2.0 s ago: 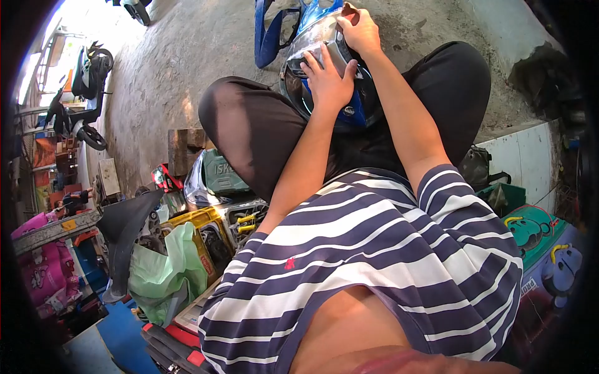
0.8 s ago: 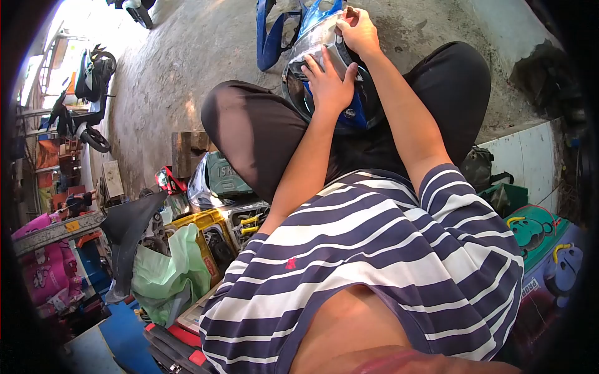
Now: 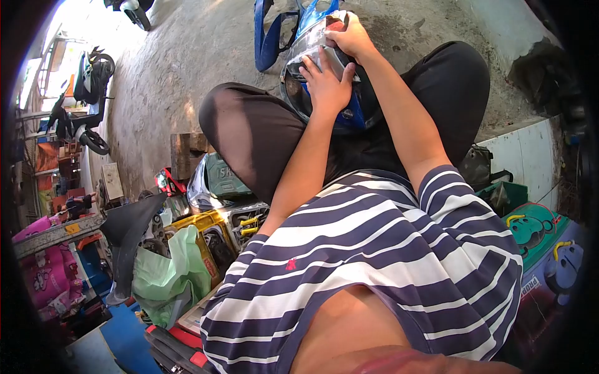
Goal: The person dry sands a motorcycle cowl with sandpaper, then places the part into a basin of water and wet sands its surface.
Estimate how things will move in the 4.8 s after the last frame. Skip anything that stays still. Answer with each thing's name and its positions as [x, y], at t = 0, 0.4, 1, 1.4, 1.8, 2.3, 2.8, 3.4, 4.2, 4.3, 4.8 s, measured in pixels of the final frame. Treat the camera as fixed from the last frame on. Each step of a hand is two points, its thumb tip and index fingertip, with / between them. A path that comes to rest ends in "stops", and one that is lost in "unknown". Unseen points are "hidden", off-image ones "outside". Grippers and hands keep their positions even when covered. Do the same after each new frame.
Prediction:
right hand: [327, 30]/[349, 14] [328, 25]/[352, 12] [329, 27]/[349, 16] [327, 28]/[342, 22] [326, 33]/[339, 23] [330, 28]/[346, 20] [328, 30]/[341, 23] [329, 30]/[340, 28] [332, 26]/[348, 25] [325, 35]/[337, 33] [328, 33]/[340, 28]

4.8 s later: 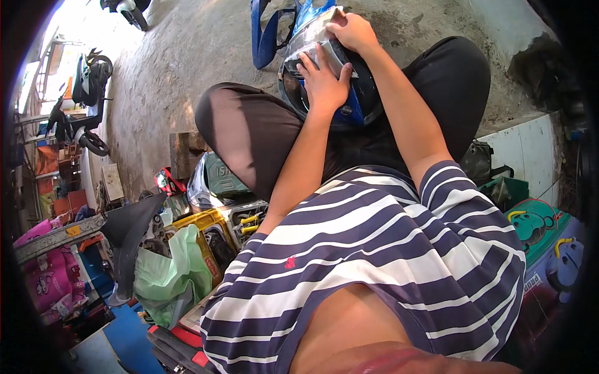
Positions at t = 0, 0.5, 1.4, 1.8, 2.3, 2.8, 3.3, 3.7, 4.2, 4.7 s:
right hand: [325, 29]/[338, 23] [325, 29]/[339, 23] [327, 32]/[341, 26] [325, 31]/[339, 23] [327, 27]/[341, 20] [325, 28]/[339, 23] [321, 30]/[331, 29] [325, 25]/[334, 22] [324, 34]/[334, 35] [323, 29]/[338, 28]

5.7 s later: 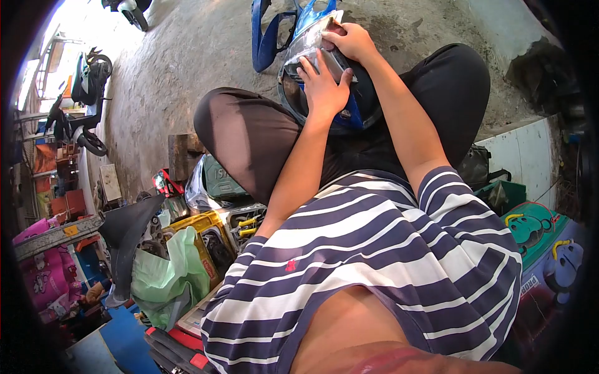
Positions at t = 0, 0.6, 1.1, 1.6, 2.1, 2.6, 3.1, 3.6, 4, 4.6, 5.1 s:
folded reddish-brown sandpaper: [333, 29] [332, 30] [341, 22] [332, 31] [343, 19] [334, 27] [340, 21] [336, 26] [336, 26] [339, 23] [331, 30]
right hand: [323, 32]/[338, 31] [321, 37]/[334, 36] [330, 29]/[345, 29] [322, 37]/[334, 36] [332, 23]/[345, 25] [324, 33]/[337, 31] [327, 28]/[341, 27] [325, 31]/[339, 31] [326, 29]/[340, 31] [325, 29]/[340, 26] [322, 34]/[335, 34]

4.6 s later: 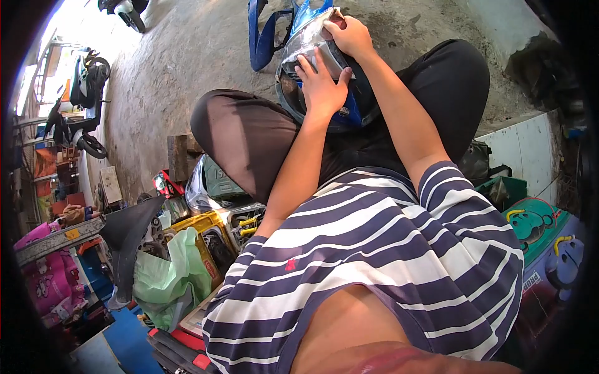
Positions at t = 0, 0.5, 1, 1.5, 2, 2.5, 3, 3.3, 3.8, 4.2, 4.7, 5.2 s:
right hand: [322, 27]/[337, 23] [319, 31]/[332, 31] [319, 32]/[332, 33] [322, 28]/[334, 30] [324, 24]/[339, 20] [319, 31]/[327, 32] [323, 26]/[332, 28] [323, 27]/[332, 28] [324, 25]/[336, 22] [324, 28]/[335, 24] [321, 26]/[330, 21] [326, 21]/[339, 18]

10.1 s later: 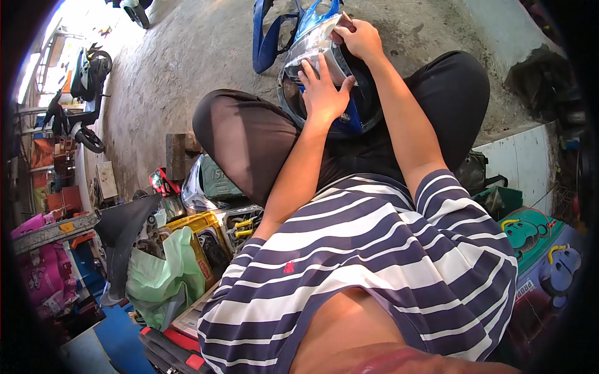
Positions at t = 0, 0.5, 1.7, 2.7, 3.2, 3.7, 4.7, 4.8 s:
folded reddish-brown sandpaper: [344, 23] [339, 30] [345, 23] [337, 33] [337, 34] [345, 24] [338, 32] [340, 29]
right hand: [334, 29]/[343, 27] [330, 36]/[337, 33] [333, 31]/[340, 26] [330, 37]/[335, 37] [329, 41]/[333, 42] [335, 27]/[339, 27] [328, 37]/[334, 42] [331, 31]/[337, 30]

